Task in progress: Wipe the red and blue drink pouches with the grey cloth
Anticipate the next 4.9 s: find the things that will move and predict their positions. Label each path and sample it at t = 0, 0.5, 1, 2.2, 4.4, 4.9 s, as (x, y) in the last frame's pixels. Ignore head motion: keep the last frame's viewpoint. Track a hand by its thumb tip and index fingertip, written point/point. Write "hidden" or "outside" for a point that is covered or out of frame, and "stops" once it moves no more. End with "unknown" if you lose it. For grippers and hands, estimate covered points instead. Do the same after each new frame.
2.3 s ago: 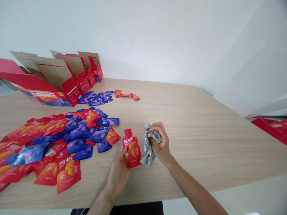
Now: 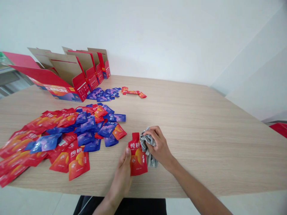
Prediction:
grey striped cloth: (148, 147) (148, 148) (148, 146) (151, 142) (145, 157) (153, 146)
red drink pouch: (138, 156) (86, 141) (38, 126) (43, 127) stops
red drink pouch: (142, 95) (142, 95) (142, 95) (142, 95) hidden (149, 158)
right hand: (147, 139)/(143, 136) (146, 140)/(143, 137) (148, 138)/(144, 135) (150, 137)/(146, 133) (142, 150)/(140, 147) (151, 136)/(150, 134)

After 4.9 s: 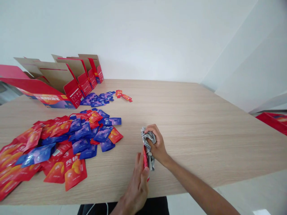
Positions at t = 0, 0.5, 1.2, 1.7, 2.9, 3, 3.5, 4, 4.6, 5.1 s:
grey striped cloth: (148, 146) (143, 154) (146, 153) (147, 148) (141, 160) (140, 162) (142, 156) (139, 163) (140, 154) (141, 154)
red drink pouch: (146, 159) (143, 155) (138, 149) (130, 149) (129, 147) (129, 147) (139, 164) (131, 159) (29, 150) (37, 137)
right hand: (146, 137)/(144, 134) (141, 147)/(138, 145) (142, 143)/(140, 140) (147, 138)/(145, 134) (135, 153)/(133, 151) (132, 158)/(130, 156) (136, 150)/(134, 147) (131, 162)/(130, 158) (137, 149)/(135, 146) (137, 150)/(134, 146)

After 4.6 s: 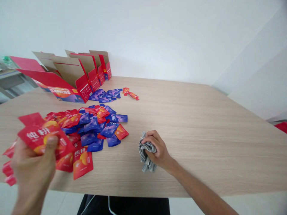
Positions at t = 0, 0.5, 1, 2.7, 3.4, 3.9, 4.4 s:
grey striped cloth: (147, 152) (147, 153) (147, 155) (148, 147) (150, 145) (151, 149) (143, 162)
red drink pouch: (46, 137) (52, 126) (54, 121) (46, 129) stops
blue drink pouch: (105, 99) (105, 99) (105, 99) (113, 97) (113, 95) (137, 128) (133, 142)
right hand: (143, 148)/(141, 144) (143, 148)/(141, 144) (143, 151)/(140, 147) (146, 143)/(143, 139) (148, 141)/(145, 137) (149, 143)/(147, 139) (136, 157)/(135, 154)

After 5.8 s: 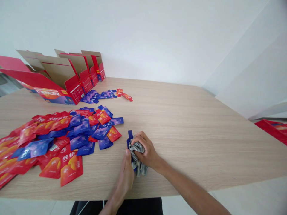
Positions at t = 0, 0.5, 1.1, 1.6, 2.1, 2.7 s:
grey striped cloth: (138, 156) (136, 158) (147, 146) (133, 162) (142, 151) (134, 163)
blue drink pouch: hidden (130, 145) (128, 154) (121, 141) (138, 161) (127, 146)
right hand: (134, 149)/(132, 146) (131, 153)/(130, 149) (146, 139)/(146, 135) (126, 161)/(126, 156) (138, 144)/(136, 141) (127, 161)/(127, 156)

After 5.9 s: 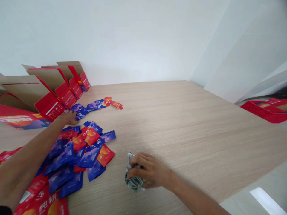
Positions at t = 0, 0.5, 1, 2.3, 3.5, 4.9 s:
grey striped cloth: (134, 176) (135, 174) (136, 178) (129, 174) (139, 169) (129, 185)
blue drink pouch: (74, 115) (81, 109) (111, 197) (123, 185) (117, 193) (127, 190)
left hand: (82, 112)/(80, 113) (82, 109)/(86, 111) (104, 188)/(123, 190) (118, 178)/(124, 173) (115, 187)/(120, 171) (119, 179)/(125, 169)
right hand: (133, 179)/(128, 176) (131, 176)/(127, 171) (131, 180)/(128, 169) (123, 169)/(120, 166) (137, 157)/(135, 151) (120, 180)/(117, 176)

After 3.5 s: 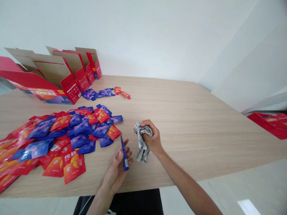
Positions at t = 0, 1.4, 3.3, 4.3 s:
grey striped cloth: (143, 141) (133, 152) (136, 154) (138, 146)
blue drink pouch: (124, 153) (131, 156) hidden hidden
left hand: (123, 150)/(126, 143) (125, 149)/(129, 143) (82, 106)/(81, 107) (130, 104)/(131, 101)
right hand: (142, 133)/(141, 128) (127, 147)/(124, 144) (133, 154)/(128, 149) (135, 147)/(131, 142)

